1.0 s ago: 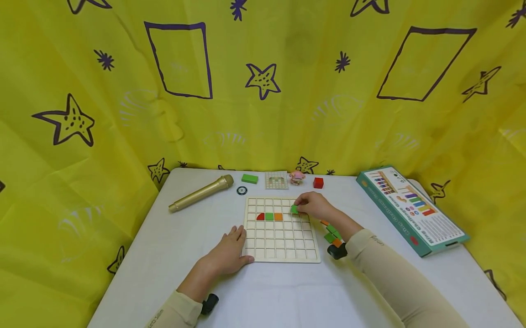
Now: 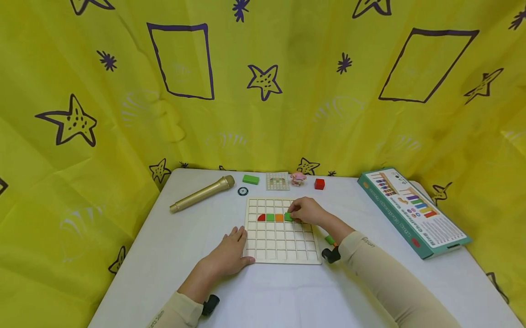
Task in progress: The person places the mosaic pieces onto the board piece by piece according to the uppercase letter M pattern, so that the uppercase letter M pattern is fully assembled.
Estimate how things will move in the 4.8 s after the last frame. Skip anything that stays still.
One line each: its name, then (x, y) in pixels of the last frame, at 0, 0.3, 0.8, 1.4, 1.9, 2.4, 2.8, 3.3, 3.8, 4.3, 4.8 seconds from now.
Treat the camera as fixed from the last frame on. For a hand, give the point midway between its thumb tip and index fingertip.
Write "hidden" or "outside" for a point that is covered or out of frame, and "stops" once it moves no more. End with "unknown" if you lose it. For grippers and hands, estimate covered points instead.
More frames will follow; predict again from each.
right hand: (293, 216) (293, 217) (293, 218) (293, 218) (294, 217) (306, 210) (316, 212) (329, 216) (337, 220) (339, 224) (338, 225)

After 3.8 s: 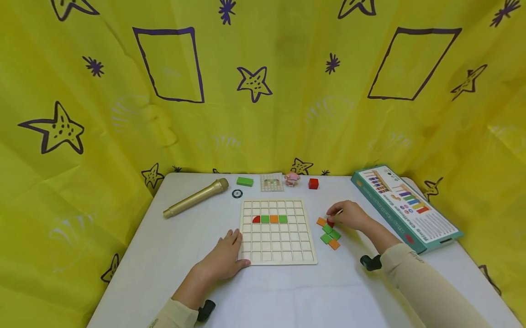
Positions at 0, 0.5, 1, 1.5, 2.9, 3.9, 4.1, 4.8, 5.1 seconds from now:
red quarter-circle tile: (330, 223) (330, 221) (330, 221) (328, 219) (315, 206) (296, 213) (294, 214) (290, 218) (290, 219)
right hand: (332, 219) (333, 223) (333, 224) (330, 223) (317, 208) (302, 213) (300, 214) (295, 218) (294, 219)

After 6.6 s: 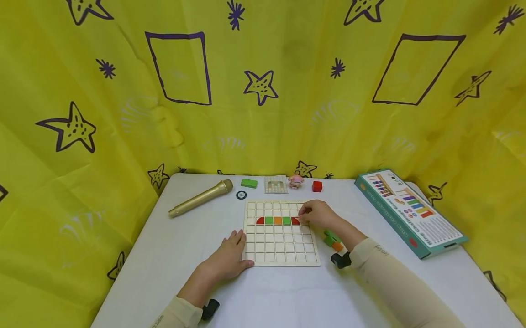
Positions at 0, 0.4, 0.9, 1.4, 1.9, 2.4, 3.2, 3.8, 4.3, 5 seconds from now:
green square tile: (337, 239) (337, 239) (337, 239) (337, 239) (336, 236) (337, 236) (337, 237) (337, 236) (333, 225) (317, 219)
right hand: (303, 218) (314, 218) (328, 225) (338, 233) (342, 239) (341, 239) (341, 239) (343, 236) (339, 225) (322, 219)

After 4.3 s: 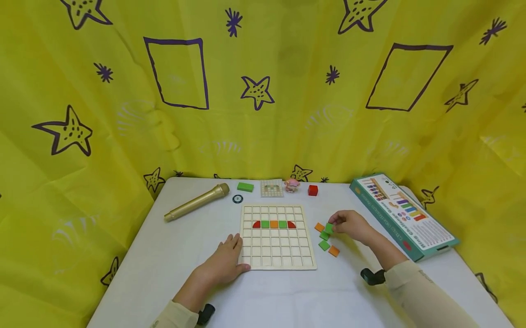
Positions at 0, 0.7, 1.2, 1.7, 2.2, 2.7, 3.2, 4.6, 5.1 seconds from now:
green square tile: (329, 228) (313, 222) (301, 223) (292, 224) (280, 226) (268, 228) (260, 230) (255, 232) (255, 233)
right hand: (335, 228) (318, 222) (307, 222) (297, 222) (285, 224) (273, 226) (266, 228) (259, 232) (259, 232)

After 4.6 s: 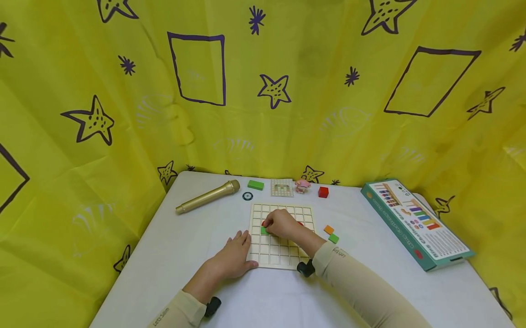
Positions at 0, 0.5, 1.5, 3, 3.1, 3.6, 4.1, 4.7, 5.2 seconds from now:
right hand: (269, 231) (268, 230) (286, 219) (323, 222) (325, 223) (329, 227) stops

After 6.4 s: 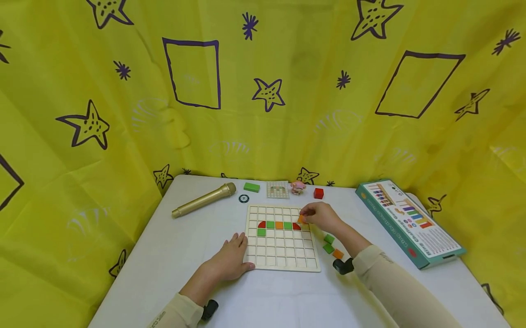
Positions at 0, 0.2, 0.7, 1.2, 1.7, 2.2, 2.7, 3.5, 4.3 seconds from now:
orange square tile: (302, 219) (296, 220) (286, 224) (277, 227) (270, 232) (264, 237) stops
right hand: (305, 219) (300, 219) (290, 223) (280, 226) (273, 231) (267, 235) (265, 239) (264, 241) (286, 230)

